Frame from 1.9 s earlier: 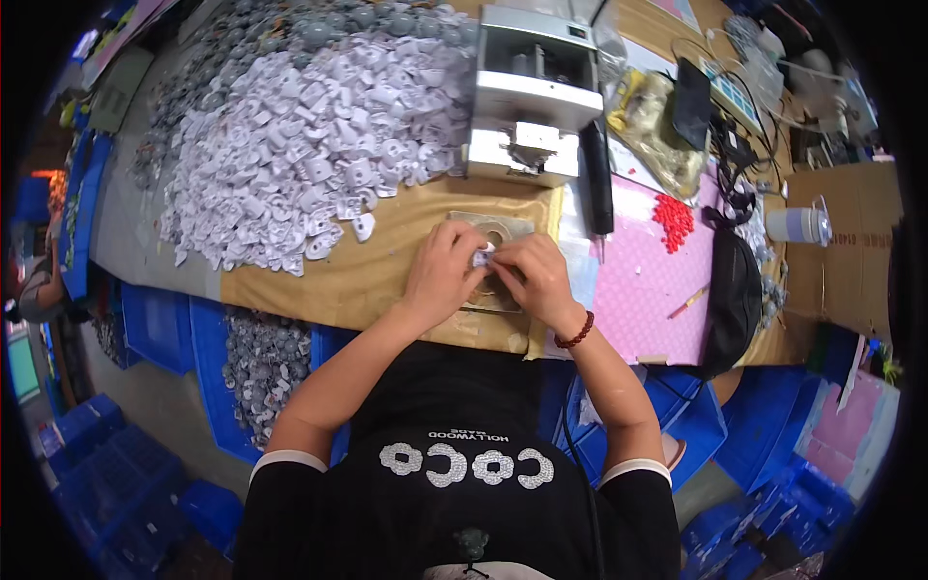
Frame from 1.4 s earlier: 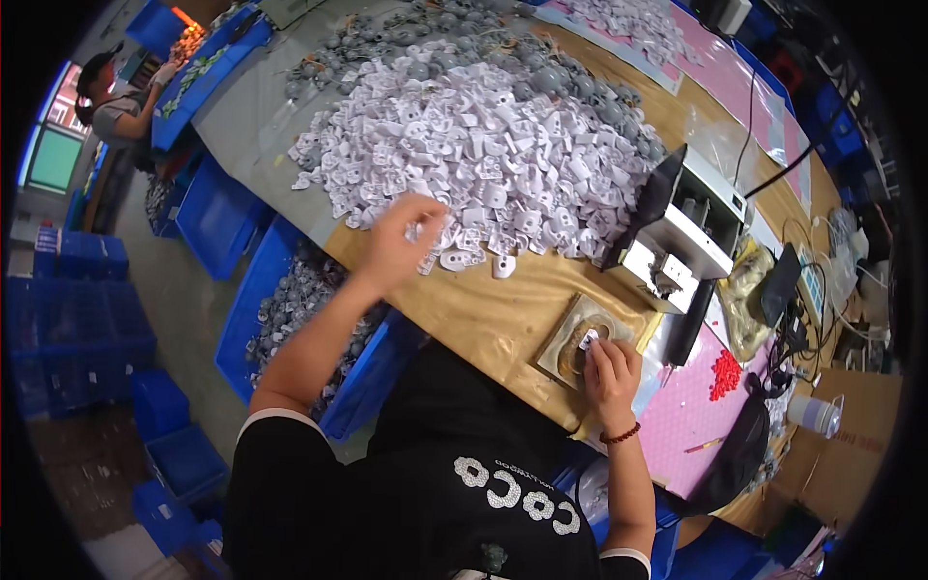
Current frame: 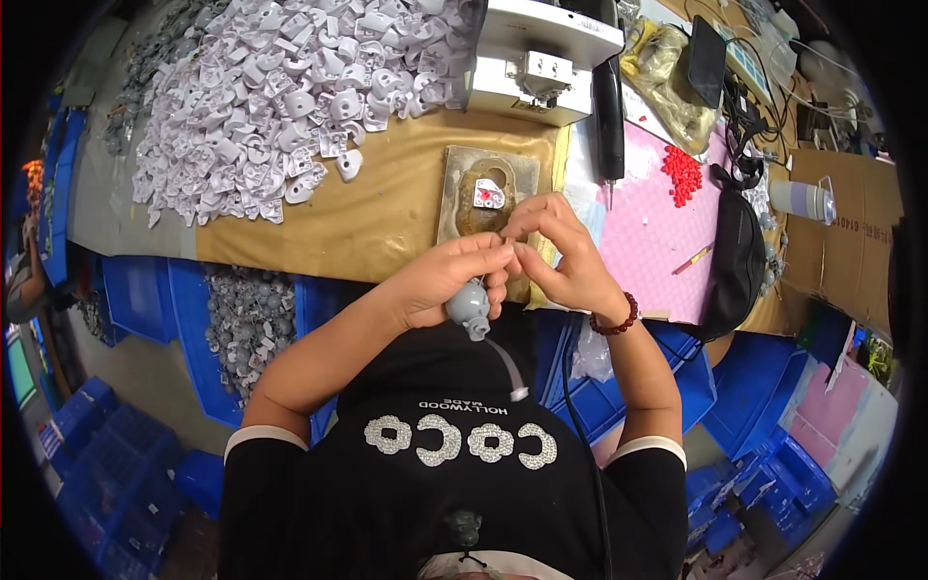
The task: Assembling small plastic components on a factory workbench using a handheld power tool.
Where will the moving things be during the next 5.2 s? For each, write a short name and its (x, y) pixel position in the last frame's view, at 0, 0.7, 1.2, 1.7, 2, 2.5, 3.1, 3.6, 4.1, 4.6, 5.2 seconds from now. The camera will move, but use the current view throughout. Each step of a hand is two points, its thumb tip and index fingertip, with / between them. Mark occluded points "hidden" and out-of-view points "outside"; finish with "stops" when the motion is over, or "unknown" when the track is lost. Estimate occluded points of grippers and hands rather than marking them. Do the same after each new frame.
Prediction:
black electric screwdriver: (609, 123) (609, 123) (609, 123) (609, 123) (609, 123) (609, 123) (609, 123) (607, 113) (725, 88) (615, 50) (609, 140)
gray plastic toy part with cord: (468, 306) (460, 245) (507, 235) (548, 226) (559, 182) (495, 179) (491, 175) (497, 184) (497, 185) (496, 187) (491, 193)
left hand: (506, 249)/(509, 269) (469, 244)/(476, 227) (476, 246)/(484, 195) (480, 258)/(488, 199) (480, 258)/(488, 200) (474, 218)/(481, 200) (471, 213)/(476, 199) (485, 204)/(493, 178) (487, 202)/(495, 176) (489, 204)/(494, 179) (487, 202)/(490, 183)
right hand: (519, 244)/(513, 222) (502, 217)/(490, 197) (503, 233)/(487, 203) (548, 236)/(547, 208) (548, 193)/(561, 174) (499, 198)/(498, 161) (512, 203)/(491, 194) (602, 110)/(622, 85) (635, 68)/(690, 16) (529, 71)/(558, 23) (501, 163)/(540, 89)

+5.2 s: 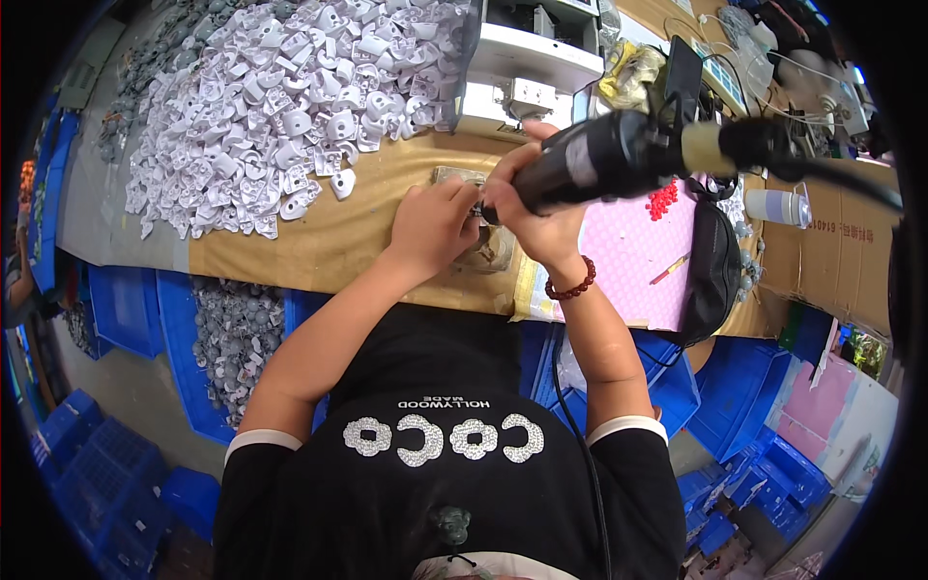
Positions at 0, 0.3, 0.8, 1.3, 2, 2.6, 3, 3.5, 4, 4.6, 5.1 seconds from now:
black electric screwdriver: (587, 162) (575, 207) (614, 152) (587, 136) stops
white plastic shell: hidden hidden hidden hidden hidden (341, 173) (424, 202) (475, 224) (470, 207) (477, 210) (477, 210)
gray plastic toy part with cord: (477, 212) (479, 208) (481, 201) (482, 207) (354, 266) hidden hidden hidden hidden hidden hidden
gray plastic toy part with cord: hidden hidden hidden hidden hidden hidden hidden hidden hidden outside (481, 147)
small red plastic piece: hidden hidden hidden hidden hidden hidden (653, 209) hidden hidden (474, 209) (474, 209)
left hand: (473, 220)/(476, 203) (469, 223)/(473, 204) (473, 221)/(472, 192) (473, 227)/(473, 203) (336, 285)/(349, 264) (332, 198)/(343, 176) (398, 204)/(415, 191) (463, 233)/(476, 208) (422, 118)/(423, 94) outside (459, 191)/(521, 143)
right hand: (488, 185)/(525, 117) (475, 215)/(511, 149) (513, 176)/(549, 120) (511, 192)/(514, 177) (462, 219)/(460, 217) (653, 222)/(656, 220) (649, 215)/(652, 210) (485, 226)/(496, 219) (481, 235)/(480, 219) (531, 202)/(550, 168) (512, 181)/(519, 123)

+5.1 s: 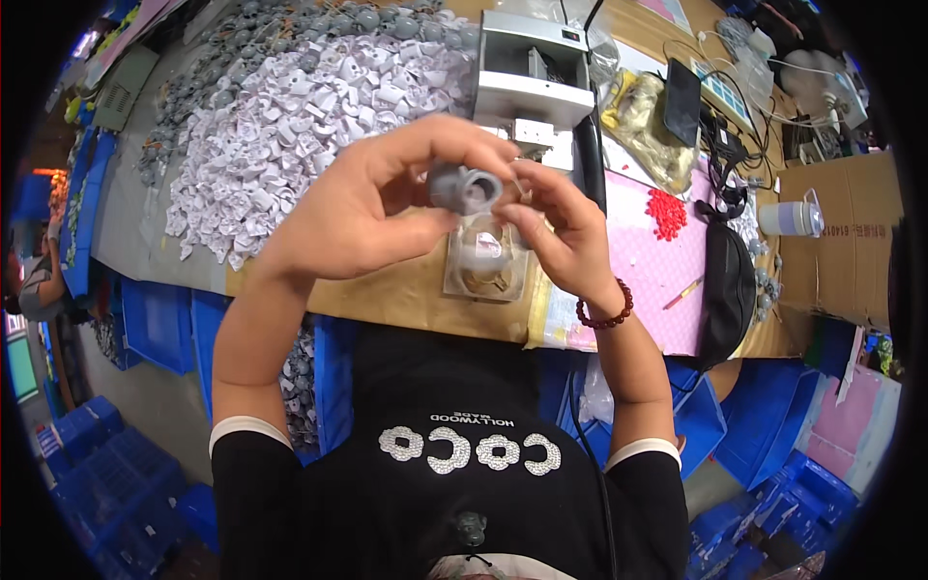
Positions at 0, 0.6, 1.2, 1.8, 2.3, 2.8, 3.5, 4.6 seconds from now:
black electric screwdriver: (590, 162) (590, 162) (590, 162) (590, 162) (590, 162) (590, 162) (669, 146) (586, 205)
gray plastic toy part with cord: (464, 188) (458, 303) (505, 274) (547, 248) (498, 238) (495, 231) (493, 238) (491, 243)
left hand: (449, 225)/(495, 183) (464, 310)/(471, 301) (455, 277)/(479, 245) (463, 275)/(484, 249) (465, 272)/(481, 252) (482, 257)/(492, 230) stops
right hand: (507, 215)/(509, 163) (502, 262)/(490, 249) (508, 275)/(488, 247) (544, 257)/(546, 239) (497, 253)/(499, 226) (494, 245)/(503, 218) (603, 139)/(653, 89) (495, 225)/(525, 167)

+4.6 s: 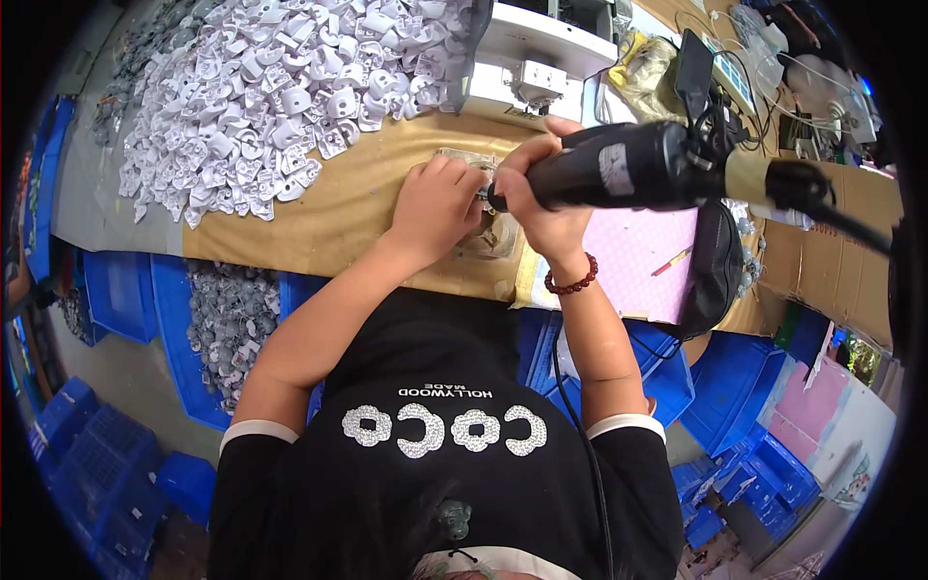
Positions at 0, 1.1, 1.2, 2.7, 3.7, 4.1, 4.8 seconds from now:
black electric screwdriver: (609, 167) (627, 119) (622, 119) (599, 124) stops
white plastic shell: hidden hidden hidden (365, 134) (475, 191) (473, 196) (482, 195)
small red plastic piece: hidden hidden hidden (659, 202) hidden hidden (478, 195)
left hand: (470, 207)/(480, 186) (477, 207)/(482, 179) (477, 208)/(482, 181) (356, 153)/(364, 117) (471, 210)/(481, 169) outside (393, 138)/(454, 54)
right hand: (498, 176)/(542, 114) (605, 135)/(628, 122) (601, 140)/(624, 126) (657, 210)/(658, 208) (484, 204)/(487, 197) (480, 218)/(480, 204) (546, 161)/(560, 106)

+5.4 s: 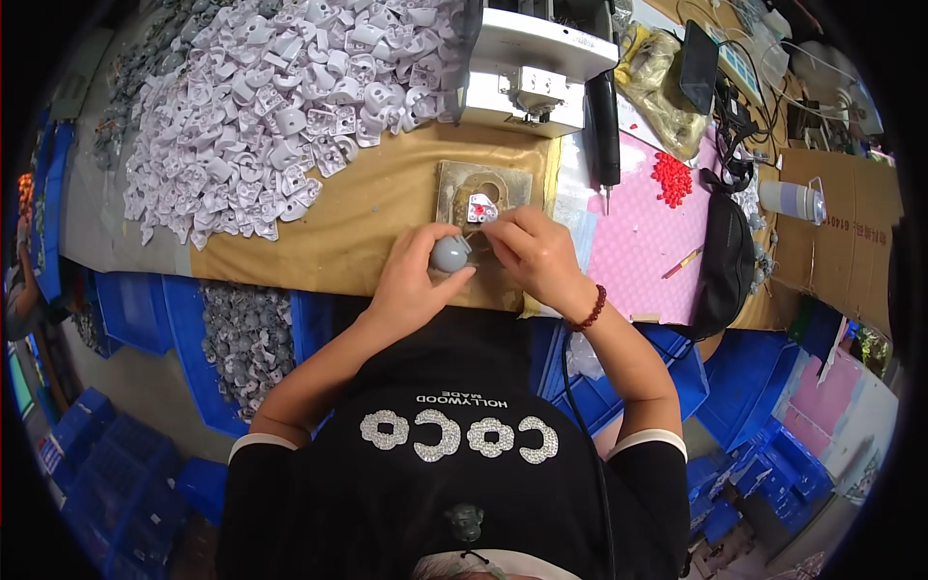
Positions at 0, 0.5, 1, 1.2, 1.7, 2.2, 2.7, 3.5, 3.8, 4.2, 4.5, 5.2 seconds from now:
black electric screwdriver: (603, 128) (603, 128) (603, 128) (603, 128) (603, 128) (603, 128) (603, 128) (630, 101) (690, 83) (616, 27) (619, 124) (607, 202)
gray plastic toy part with cord: (450, 254) (454, 232) (453, 206) (460, 205) (453, 213) (472, 206) (472, 201) (490, 199) (488, 201) (490, 199) (489, 199) (488, 208)
left hand: (461, 271)/(452, 230) (467, 248)/(458, 211) (455, 234)/(475, 209) (457, 232)/(478, 210) (441, 240)/(480, 212) (445, 233)/(481, 212) (457, 233)/(477, 214) (481, 220)/(487, 192) stops
right hand: (495, 240)/(488, 230) (497, 228)/(486, 215) (499, 241)/(493, 224) (510, 239)/(494, 223) (545, 236)/(546, 217) (505, 214)/(502, 168) (492, 212)/(490, 176) (608, 116)/(642, 97) (601, 70)/(645, 22) (532, 54)/(563, 16) (515, 154)/(549, 81) (493, 213)/(518, 158)

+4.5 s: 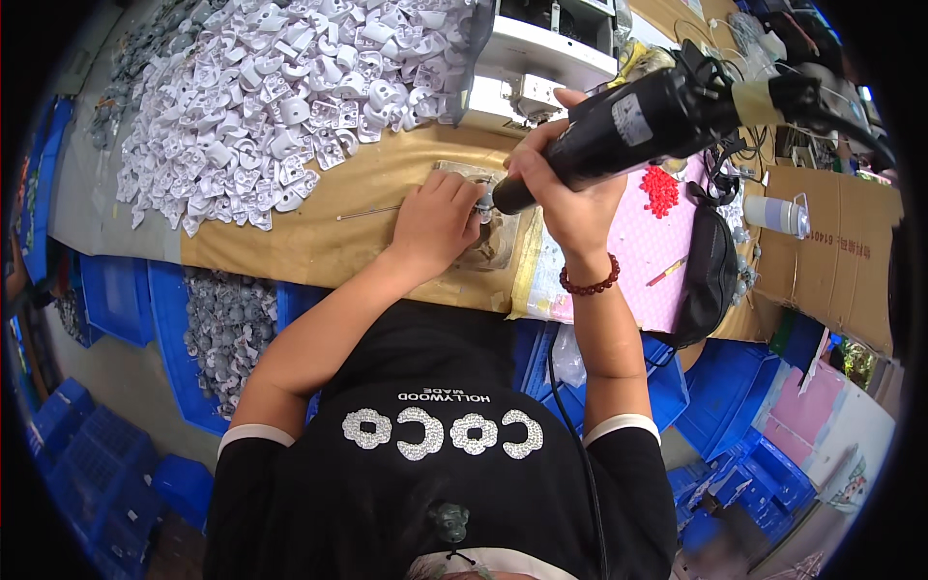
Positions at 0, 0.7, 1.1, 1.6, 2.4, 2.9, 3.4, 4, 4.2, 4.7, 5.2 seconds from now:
black electric screwdriver: (616, 133) (600, 207) (592, 217) (623, 128) (592, 140) stops
white plastic shell: hidden hidden hidden hidden hidden hidden hidden (377, 198) (389, 209) (464, 218) (477, 202)
gray plastic toy part with cord: (484, 200) (482, 209) (478, 207) (487, 200) (433, 227) hidden hidden hidden hidden hidden hidden
left hand: (474, 221)/(478, 194) (469, 219)/(481, 194) (467, 217)/(480, 192) (474, 221)/(481, 192) (418, 244)/(428, 221) (297, 126)/(307, 97) (402, 170)/(406, 134) (363, 190)/(366, 179) (382, 202)/(382, 184) (460, 235)/(466, 210) (472, 222)/(490, 185)
right hand: (517, 155)/(554, 90) (491, 212)/(519, 161) (491, 210)/(521, 161) (610, 142)/(623, 129) (489, 162)/(483, 161) (466, 216)/(458, 210) (535, 178)/(508, 173) (680, 194)/(670, 184) (641, 202)/(642, 195) (646, 190)/(641, 180) (484, 223)/(488, 212)

